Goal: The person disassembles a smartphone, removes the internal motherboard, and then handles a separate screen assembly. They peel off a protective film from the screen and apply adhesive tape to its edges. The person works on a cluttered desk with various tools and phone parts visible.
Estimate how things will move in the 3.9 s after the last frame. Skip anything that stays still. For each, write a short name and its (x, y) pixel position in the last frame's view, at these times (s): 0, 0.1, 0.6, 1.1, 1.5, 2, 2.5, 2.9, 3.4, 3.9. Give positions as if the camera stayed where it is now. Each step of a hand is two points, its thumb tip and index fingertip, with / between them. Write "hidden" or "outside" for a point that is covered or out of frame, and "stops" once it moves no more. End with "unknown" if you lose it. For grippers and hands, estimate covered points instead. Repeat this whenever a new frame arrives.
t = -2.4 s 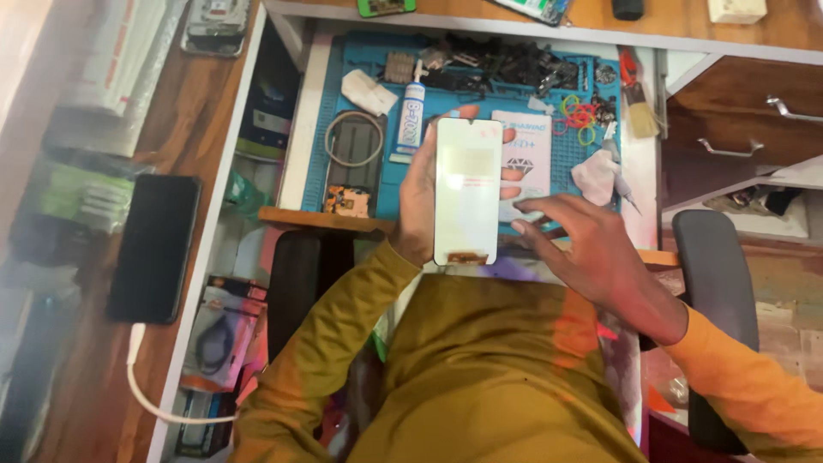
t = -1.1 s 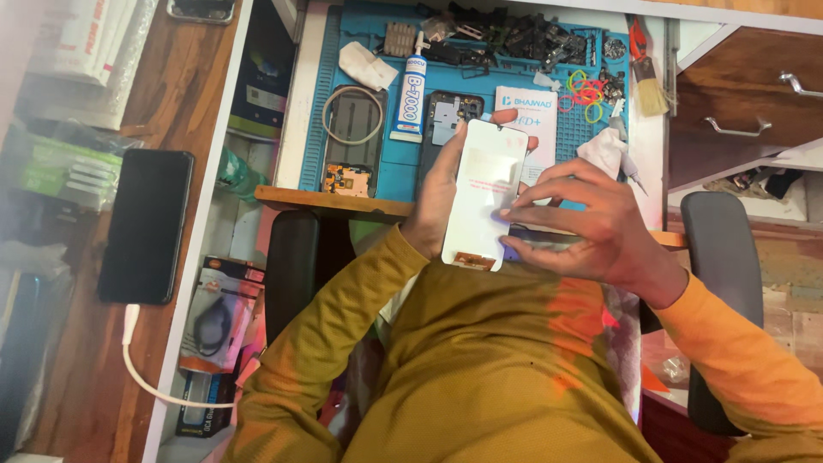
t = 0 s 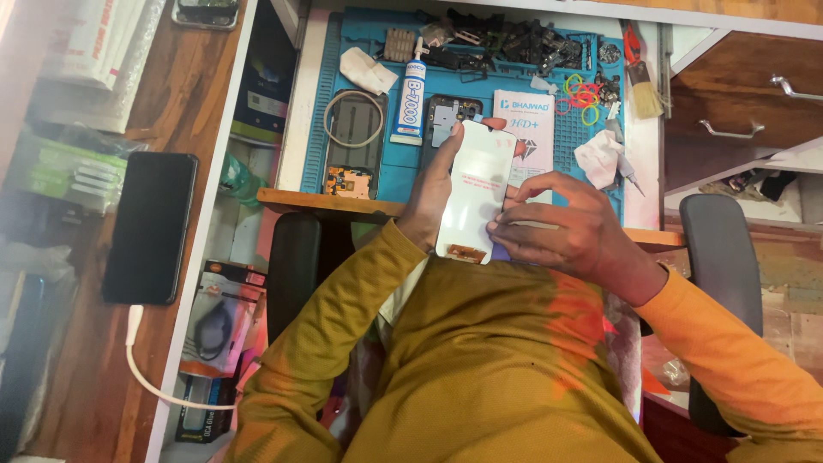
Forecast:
white phone screen assembly with orange flex cable: (476, 193) (481, 200) (478, 187) (502, 164) (508, 154) (496, 160) (496, 163) (496, 165) (499, 166) (511, 157)
clear protective film with red print: (478, 181) (483, 188) (478, 177) (502, 155) (507, 149) (496, 159) (496, 161) (496, 162) (486, 156) (471, 153)
left hand: (453, 127)/(502, 129) (460, 129)/(510, 133) (442, 126)/(494, 112) (497, 154)/(480, 113) (513, 168)/(497, 134) (527, 184)/(489, 145) (533, 185)/(494, 153) (532, 183)/(493, 157) (533, 187)/(494, 164) (492, 177)/(474, 175)
right hand: (511, 245)/(498, 232) (504, 235)/(500, 223) (513, 217)/(533, 179) (516, 215)/(512, 166) (521, 213)/(514, 165) (513, 226)/(507, 187) (513, 226)/(506, 203) (513, 230)/(511, 198) (514, 233)/(506, 200) (524, 218)/(518, 165)

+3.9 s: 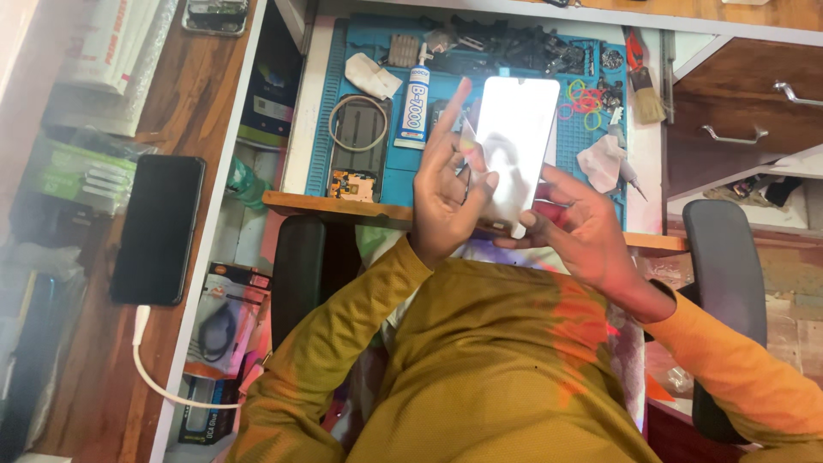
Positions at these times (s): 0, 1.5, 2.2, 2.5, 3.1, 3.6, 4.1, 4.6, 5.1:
white phone screen assembly with orange flex cable: (513, 154) (494, 167) (488, 161) (473, 148) (474, 161) (490, 157) (548, 119) (526, 129) (530, 132)
left hand: (494, 174)/(476, 172) (445, 126)/(523, 137) (437, 123)/(514, 121) (426, 118)/(490, 103) (438, 123)/(501, 128) (453, 113)/(514, 120) (485, 99)/(502, 91) (516, 186)/(518, 168) (514, 202)/(520, 190)
right hand: (526, 214)/(520, 162) (528, 218)/(518, 167) (531, 206)/(523, 171) (703, 115)/(700, 97) (763, 87)/(788, 81) (618, 131)/(605, 120) (574, 122)/(560, 111) (558, 125)/(560, 109) (547, 182)/(549, 194)

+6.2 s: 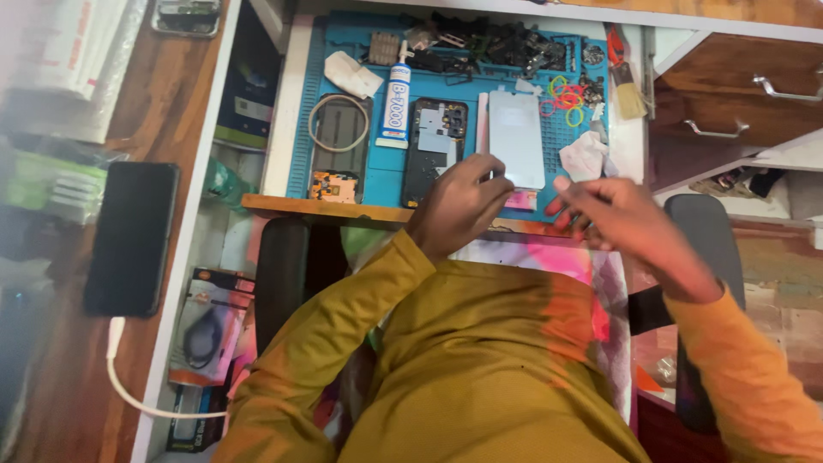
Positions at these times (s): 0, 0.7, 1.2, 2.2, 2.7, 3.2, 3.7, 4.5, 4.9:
white phone screen assembly with orange flex cable: (517, 141) (521, 178) stops
left hand: (506, 199)/(506, 190) (514, 250)/(517, 241) (520, 249)/(535, 238) (530, 239)/(545, 233) (529, 243)/(543, 233) (526, 239)/(536, 229) (535, 242)/(542, 237) (535, 240)/(542, 234) (530, 252)/(548, 239)
right hand: (561, 187)/(554, 218) (549, 238)/(527, 245) (543, 254)/(529, 247) stops

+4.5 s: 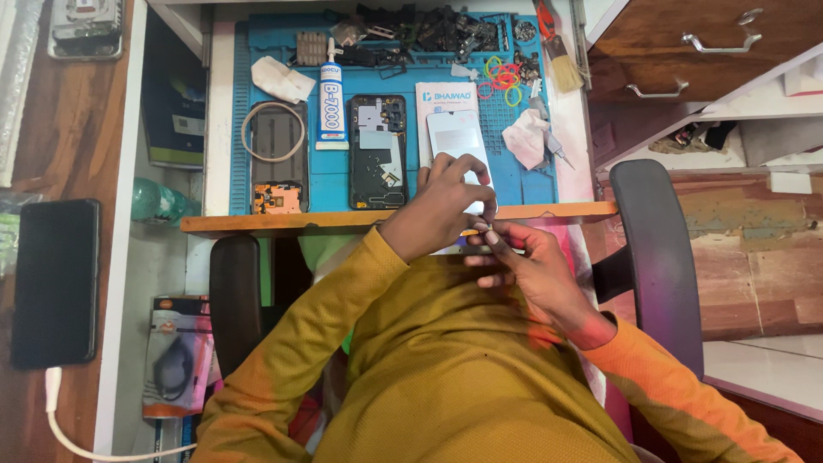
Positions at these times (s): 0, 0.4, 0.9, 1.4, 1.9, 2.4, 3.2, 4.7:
white phone screen assembly with orange flex cable: (460, 163) (460, 162) (461, 163) (455, 162) (446, 136) (440, 132) stops
left hand: (481, 224)/(487, 217) (478, 236)/(492, 221) (420, 234)/(438, 222) (406, 193)/(411, 184) (425, 154)/(422, 158) (416, 148)/(418, 135) (434, 143)/(434, 116) (453, 155)/(455, 93)
right hand: (491, 234)/(475, 226) (490, 234)/(473, 227) (493, 232)/(477, 228) (517, 191)/(515, 181) (475, 147)/(482, 158) (474, 201)/(465, 169) (449, 194)/(438, 179) (450, 177)/(448, 172)

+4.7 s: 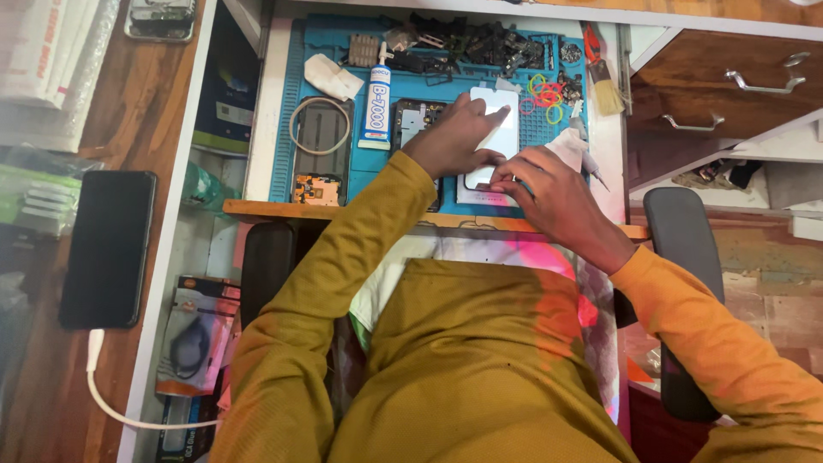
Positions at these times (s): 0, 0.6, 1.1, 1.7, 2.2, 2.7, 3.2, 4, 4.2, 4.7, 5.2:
left hand: (500, 166)/(509, 107) (496, 165)/(507, 117) (495, 163)/(511, 116) (496, 164)/(510, 117) (496, 162)/(510, 115) (491, 163)/(516, 116) (472, 185)/(501, 111) (481, 188)/(491, 119) (478, 184)/(491, 116) (473, 189)/(480, 124) (471, 190)/(478, 124)
right hand: (502, 186)/(501, 181) (514, 185)/(503, 180) (512, 182)/(502, 177) (512, 182)/(502, 177) (510, 181)/(503, 178) (508, 187)/(502, 174) (506, 187)/(510, 174) (499, 180)/(516, 171) (489, 189)/(518, 180) (483, 186)/(514, 175) (506, 186)/(517, 174)

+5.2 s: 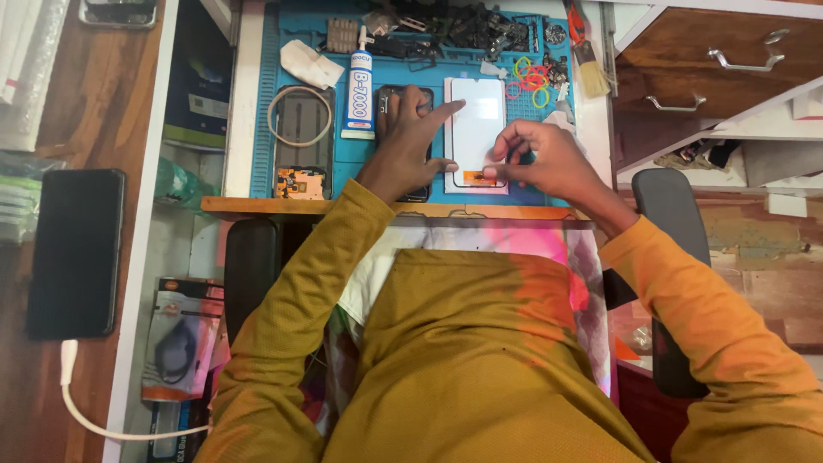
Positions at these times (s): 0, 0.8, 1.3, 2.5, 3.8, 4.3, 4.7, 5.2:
white phone screen assembly with orange flex cable: (478, 134) (483, 129) (478, 113) (477, 134) stops
left hand: (456, 176)/(460, 107) (470, 117)/(499, 75) (660, 70)/(688, 24) (457, 198)/(463, 180) (454, 191)/(459, 160) (455, 192)/(458, 161) (459, 195)/(464, 158) (456, 202)/(467, 179)
right hand: (490, 172)/(501, 159) (500, 170)/(500, 150) (503, 181)/(499, 157) (506, 197)/(497, 183) (499, 201)/(466, 186) (512, 201)/(475, 183) (518, 207)/(482, 188) (535, 196)/(497, 181)

